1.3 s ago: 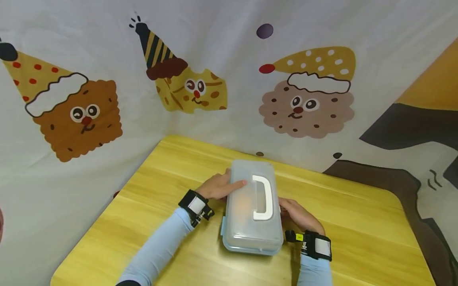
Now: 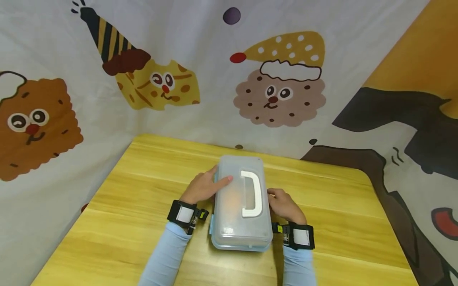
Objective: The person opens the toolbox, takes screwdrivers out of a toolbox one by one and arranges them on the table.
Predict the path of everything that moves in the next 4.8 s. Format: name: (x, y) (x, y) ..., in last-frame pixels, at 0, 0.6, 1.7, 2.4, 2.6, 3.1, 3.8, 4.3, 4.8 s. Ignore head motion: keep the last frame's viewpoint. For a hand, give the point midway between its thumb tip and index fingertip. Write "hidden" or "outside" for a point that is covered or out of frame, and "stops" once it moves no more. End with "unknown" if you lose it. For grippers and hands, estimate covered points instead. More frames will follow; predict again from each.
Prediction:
blue toolbox with clear lid: (241, 203) (241, 205) (233, 200) (225, 200) (225, 200) (228, 200) (209, 204) stops
left hand: (227, 170) (227, 170) (204, 173) (171, 189) (174, 190) (208, 219) (153, 189) (167, 181) (170, 179)
right hand: (264, 195) (267, 193) (255, 194) (251, 210) (263, 203) (263, 201) (264, 198) (235, 197) (220, 194)

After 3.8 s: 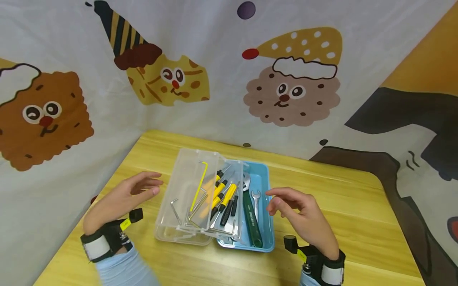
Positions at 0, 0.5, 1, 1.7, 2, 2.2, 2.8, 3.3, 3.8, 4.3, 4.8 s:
yellow-handled screwdriver: (228, 196) (228, 196) (228, 193) (221, 203) (226, 209) (229, 228) (252, 218) (331, 188) (335, 202) (327, 200) (327, 202)
left hand: (161, 185) (175, 177) (178, 175) (184, 175) stops
right hand: (272, 199) (243, 196) (227, 193) (216, 208) (220, 220) (222, 232) (243, 223) (327, 187) (338, 202) (331, 204) (334, 199)

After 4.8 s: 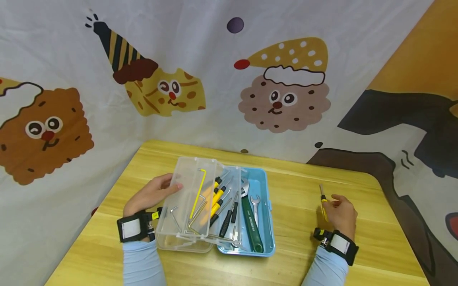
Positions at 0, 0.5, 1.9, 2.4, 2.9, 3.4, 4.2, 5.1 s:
yellow-handled screwdriver: (216, 207) (216, 207) (216, 207) (217, 205) (226, 194) (230, 193) (281, 169) (342, 196)
right hand: (332, 200) (321, 181) (215, 209) (214, 208) (223, 197) (229, 192) (284, 179) (347, 198)

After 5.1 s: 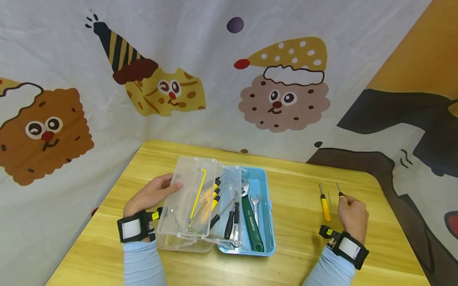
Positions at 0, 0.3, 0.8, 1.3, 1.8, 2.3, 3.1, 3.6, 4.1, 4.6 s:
yellow-handled screwdriver: (341, 195) (334, 201) (330, 201) (330, 203) stops
yellow-handled screwdriver: (215, 203) (215, 203) (215, 203) (215, 203) (215, 203) (215, 203) (219, 210) (251, 178) (328, 164) (374, 187)
right hand: (347, 198) (340, 202) (340, 203) (329, 189) (288, 178) (226, 202) (220, 202) (246, 171) (325, 175) (370, 194)

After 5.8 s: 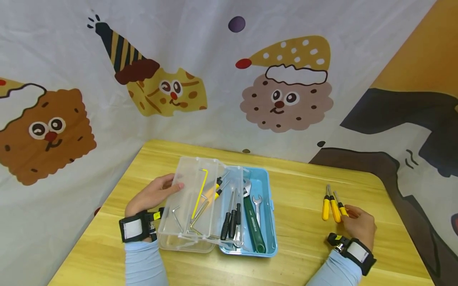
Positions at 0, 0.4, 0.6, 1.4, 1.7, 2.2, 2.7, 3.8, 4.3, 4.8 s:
black-handled screwdriver: (227, 220) (227, 220) (227, 220) (227, 220) (227, 220) (222, 221) (231, 198) (367, 188) (352, 207) (349, 210)
right hand: (349, 213) (350, 201) (342, 191) (265, 189) (231, 211) (223, 226) (234, 200) (363, 184) (359, 208) (354, 213)

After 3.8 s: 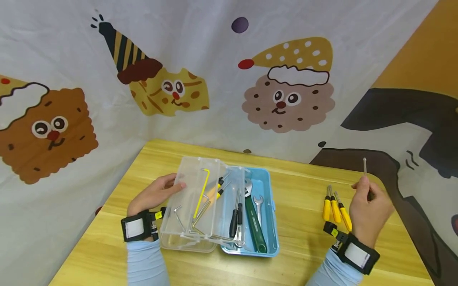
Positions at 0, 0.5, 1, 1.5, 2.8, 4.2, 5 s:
black-handled screwdriver: (369, 188) (353, 207) (349, 210) (351, 214) (355, 218) stops
black-handled screwdriver: (234, 218) (234, 218) (234, 218) (234, 218) (234, 218) (240, 207) (313, 167)
right hand: (364, 184) (360, 209) (354, 213) (361, 217) (289, 186) (243, 213) (313, 179)

